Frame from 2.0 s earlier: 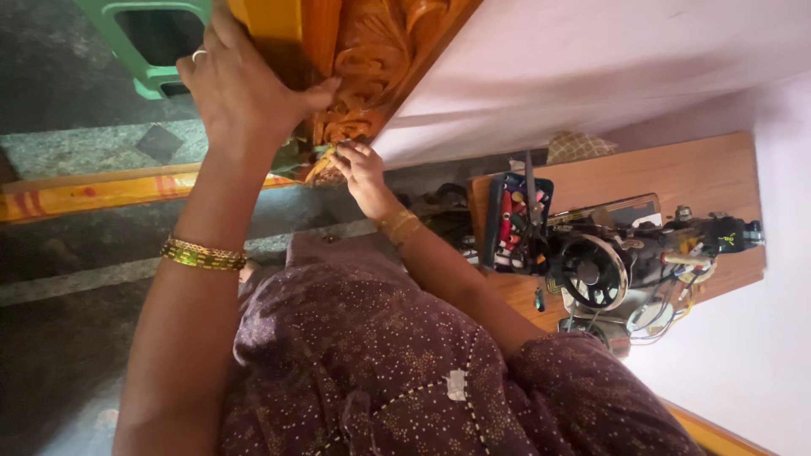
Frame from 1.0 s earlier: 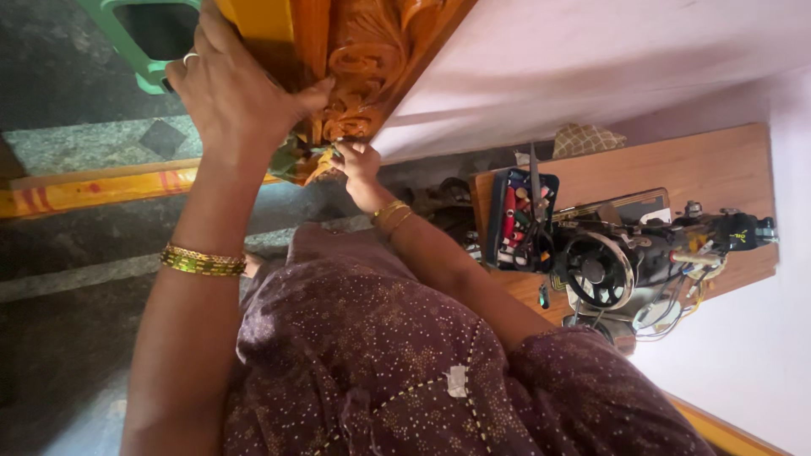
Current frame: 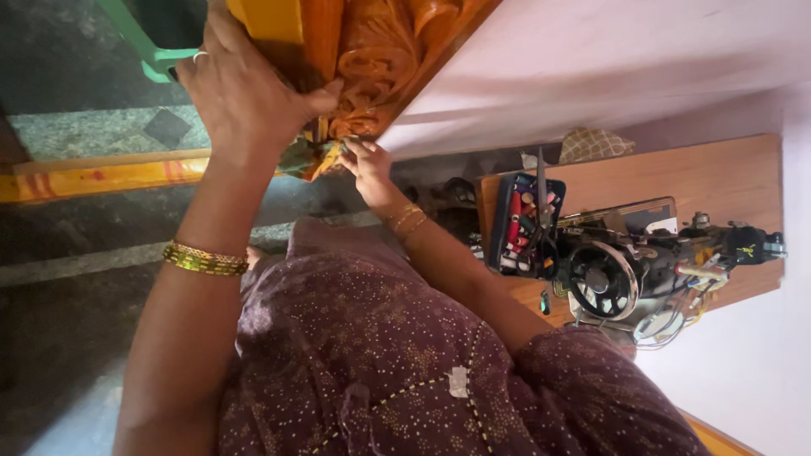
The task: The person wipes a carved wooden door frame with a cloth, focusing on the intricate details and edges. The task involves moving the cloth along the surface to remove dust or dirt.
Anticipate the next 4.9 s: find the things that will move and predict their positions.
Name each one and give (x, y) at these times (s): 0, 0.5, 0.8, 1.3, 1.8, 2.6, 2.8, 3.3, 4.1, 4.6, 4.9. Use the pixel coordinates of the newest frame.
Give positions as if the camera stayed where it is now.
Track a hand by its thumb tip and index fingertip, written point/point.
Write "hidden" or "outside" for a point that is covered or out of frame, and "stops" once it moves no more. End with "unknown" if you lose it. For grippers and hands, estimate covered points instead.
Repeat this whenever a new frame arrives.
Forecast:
green, yellow and beige cloth: (310, 156) (316, 156) (318, 155) (318, 152) (317, 150) (312, 163) (314, 158) (315, 158) (318, 176) (311, 191) (313, 188)
left hand: (329, 89)/outside (327, 87)/outside (327, 90)/(203, 2) (324, 91)/(198, 5) (325, 93)/(197, 8) (324, 89)/outside (325, 90)/outside (329, 89)/(204, 0) (285, 169)/(248, 141) (282, 215)/(267, 202) (281, 223)/(266, 213)
right hand: (349, 139)/(348, 137) (359, 148)/(360, 140) (368, 133)/(365, 133) (372, 135)/(368, 134) (370, 133)/(366, 134) (360, 145)/(356, 148) (370, 137)/(366, 137) (359, 125)/(356, 123) (362, 134)/(360, 130) (349, 142)/(350, 141) (348, 128)/(348, 127)

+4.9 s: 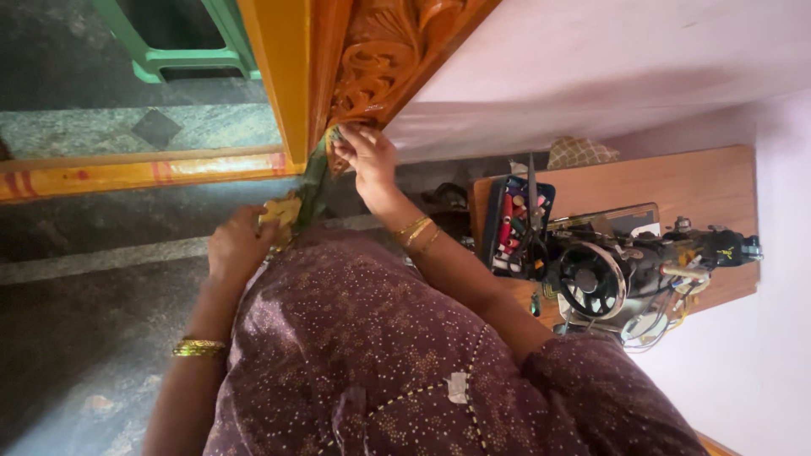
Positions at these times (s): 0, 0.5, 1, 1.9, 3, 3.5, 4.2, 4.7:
green, yellow and beige cloth: (309, 187) (303, 196) (308, 186) (303, 189) (310, 187) (307, 184) (329, 161) (326, 210)
left hand: (275, 220)/(260, 210) (269, 234)/(253, 226) (278, 226)/(265, 218) (273, 230)/(258, 223) (273, 233)/(260, 223) (272, 237)/(260, 226) (305, 235)/(285, 214) (302, 251)/(288, 236)
right hand: (347, 129)/(347, 129) (346, 145)/(346, 144) (338, 133)/(338, 133) (358, 132)/(359, 132) (361, 131)/(366, 131) (332, 138)/(339, 137) (312, 93)/(304, 72) (322, 179)/(310, 150)

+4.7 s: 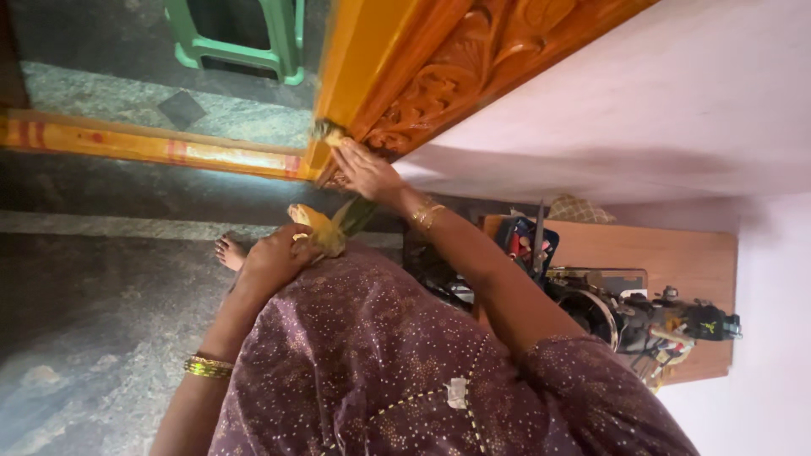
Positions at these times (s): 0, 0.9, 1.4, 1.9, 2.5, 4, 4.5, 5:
green, yellow and beige cloth: (345, 213) (313, 199) (390, 158) (418, 116) (354, 163) (372, 143) (389, 138) (343, 177)
left hand: (316, 248)/(304, 231) (257, 180)/(263, 177) (294, 222)/(292, 227) (257, 196)/(269, 193) (324, 234)/(295, 214) (331, 224)/(314, 193) (330, 225)/(314, 196) (309, 239)/(294, 210)
right hand: (344, 182)/(338, 153) (370, 210)/(369, 213) (483, 144)/(481, 110) (534, 146)/(560, 93) (346, 127)/(335, 98) (374, 104)/(410, 81) (417, 97)/(462, 77) (362, 140)/(404, 125)

